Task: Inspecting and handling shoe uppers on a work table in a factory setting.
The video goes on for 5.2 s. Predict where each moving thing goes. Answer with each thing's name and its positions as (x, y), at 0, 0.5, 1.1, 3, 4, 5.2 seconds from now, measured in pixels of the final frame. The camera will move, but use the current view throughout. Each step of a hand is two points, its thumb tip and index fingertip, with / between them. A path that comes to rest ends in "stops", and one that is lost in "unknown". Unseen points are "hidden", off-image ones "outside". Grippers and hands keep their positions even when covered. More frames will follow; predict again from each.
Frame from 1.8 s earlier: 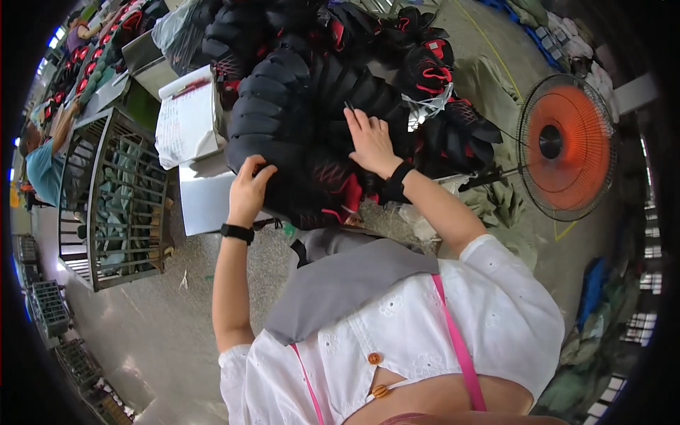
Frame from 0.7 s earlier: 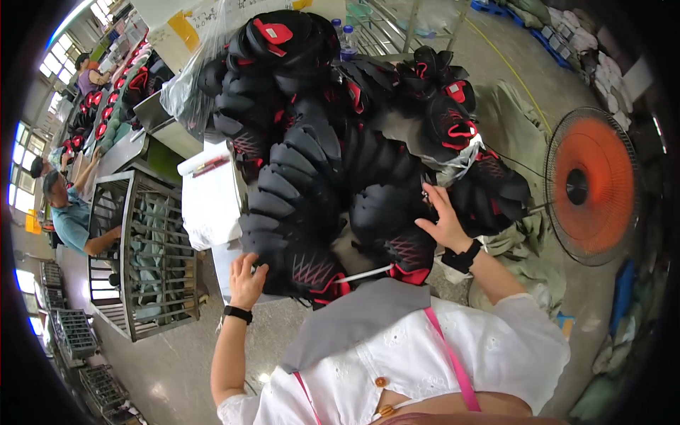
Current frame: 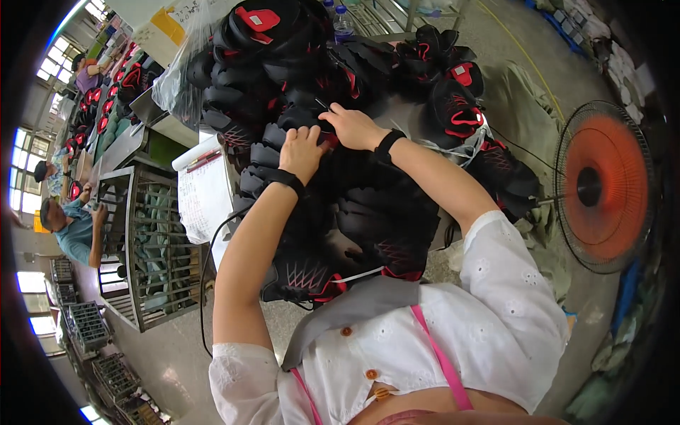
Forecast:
stack of black and red shoe uppers: (285, 143) (274, 176) (268, 173) (277, 188) stops
stack of black and red shoe uppers: (382, 197) (374, 169) (369, 174) (354, 179) (358, 175) (370, 164)
white tie string: (359, 275) (359, 275) (343, 188) (342, 173) (330, 172) (305, 148)
small dark thread snips: (322, 105) (402, 130) hidden hidden hidden hidden
left hand: (318, 152)/(323, 142) (271, 212)/(275, 203) (345, 188)/(332, 185) (345, 187)/(343, 181) (313, 185)/(316, 171) (265, 145)/(276, 140)
right hand: (338, 127)/(327, 118) (411, 156)/(398, 142) (392, 167)/(375, 154) (333, 150)/(339, 168) (358, 162)/(365, 162) (387, 107)/(388, 115)

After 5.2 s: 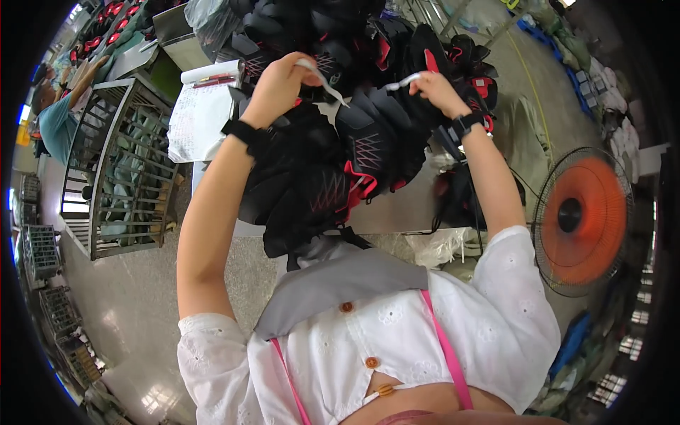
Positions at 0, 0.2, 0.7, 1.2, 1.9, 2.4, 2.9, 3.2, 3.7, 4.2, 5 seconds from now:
stack of black and red shoe uppers: (303, 197) (303, 197) (303, 197) (288, 213) (285, 191) (287, 198) (284, 211) (278, 206) (278, 198) (295, 208) (304, 208)
stack of black and red shoe uppers: (289, 133) (289, 133) (289, 133) (289, 133) (289, 133) (289, 133) (289, 133) (289, 133) (272, 120) (270, 121) (272, 127)
white tie string: (331, 90) (275, 97) (237, 132) (245, 129) (245, 129) (245, 129) (245, 129) (245, 129) (245, 129) (245, 129) (354, 205)
left hand: (305, 67)/(316, 67) (262, 74)/(276, 78) (216, 164)/(217, 154) (292, 246)/(265, 219) (264, 196)/(254, 171) (288, 168)/(301, 132) (287, 202)/(285, 192) (291, 171)/(285, 147) (292, 160)/(279, 124) (307, 203)/(295, 151) (286, 207)/(286, 162)
right hand: (416, 81)/(414, 89) (421, 97)/(421, 98) (365, 184)/(353, 162) (329, 212)/(300, 178) (328, 217)/(327, 207) (318, 217)/(309, 205) (316, 218)/(307, 205) (311, 215)/(300, 202) (311, 214)/(301, 198) (310, 199)/(308, 180) (353, 215)/(361, 202)

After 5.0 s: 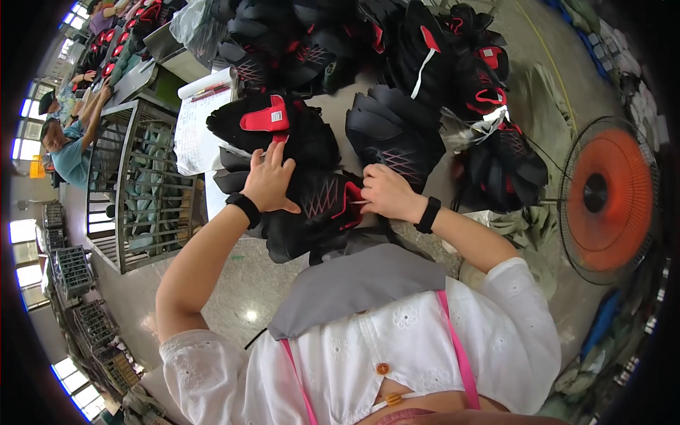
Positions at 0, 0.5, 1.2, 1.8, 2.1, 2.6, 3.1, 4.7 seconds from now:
stack of black and red shoe uppers: (308, 210) (307, 205) (313, 201) (317, 200) (324, 198) (320, 199) (326, 204) (317, 204)
white tie string: (359, 202) (371, 175) (362, 173) (381, 162) (400, 156) (379, 186) hidden (366, 129)
left hand: (295, 209)/(288, 165) (303, 210)/(288, 169) (306, 205)/(293, 166) (306, 208)/(294, 170) (314, 211)/(302, 172) (312, 211)/(302, 173) (315, 205)/(306, 168) (303, 212)/(297, 171)
right hand: (363, 210)/(370, 196) (397, 160)/(398, 172) (366, 188)/(374, 196) (412, 172)/(407, 190) (458, 147)/(446, 167) (388, 186)/(392, 169) (383, 198)/(389, 193) (380, 171)/(373, 163)

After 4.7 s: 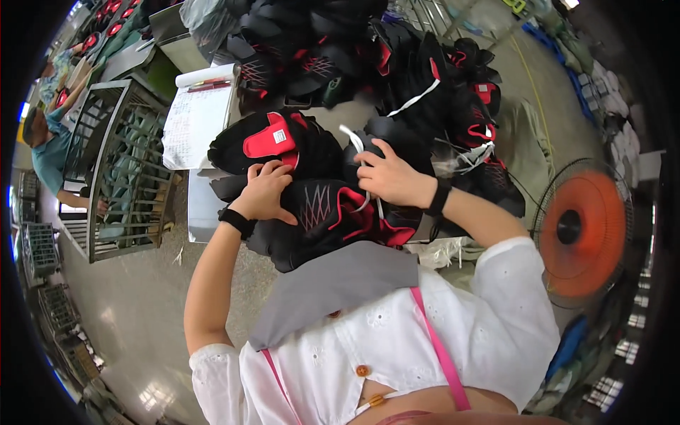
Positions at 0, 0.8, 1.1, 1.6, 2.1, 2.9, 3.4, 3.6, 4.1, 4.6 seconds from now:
stack of black and red shoe uppers: (306, 218) (311, 212) (312, 214) (292, 234) (200, 302) (127, 268) (119, 224) (114, 194) (72, 93) (80, 62)
stack of black and red shoe uppers: (274, 147) (274, 147) (262, 147) (268, 148) (273, 123) (54, 190) (67, 196) (57, 163) hidden hidden
white tie string: (359, 149) (385, 92) (327, 103) (327, 103) (327, 103) (327, 103) (327, 103) hidden hidden hidden
left hand: (292, 224)/(289, 182) (296, 223)/(292, 183) (299, 225)/(293, 187) (294, 261)/(288, 243) (215, 329)/(209, 326) (134, 289)/(128, 284) (108, 237)/(102, 225) (92, 203)/(86, 193) (59, 116)/(53, 113) (74, 80)/(65, 82)
right hand: (373, 192)/(368, 184) (435, 57)/(429, 57) (324, 168)/(301, 151) (311, 169)/(302, 164) (320, 126)/(303, 111) (86, 202)/(84, 186) (92, 207)/(80, 207) (76, 180)/(76, 178) unknown

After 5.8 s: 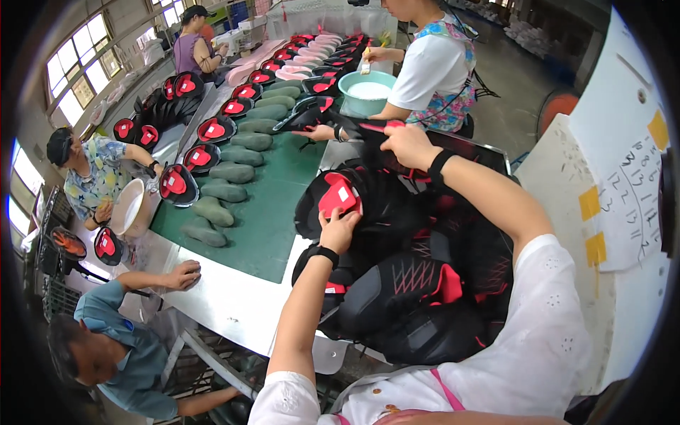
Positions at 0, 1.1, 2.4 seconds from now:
stack of black and red shoe uppers: (351, 207) (344, 281) (377, 248)
stack of black and red shoe uppers: (382, 143) (344, 213) (478, 217)
left hand: (348, 229)/(358, 214) (300, 313)/(299, 298) (191, 410)/(188, 403)
right hand: (394, 149)/(385, 150) (371, 200)/(359, 194) (449, 330)/(451, 322)

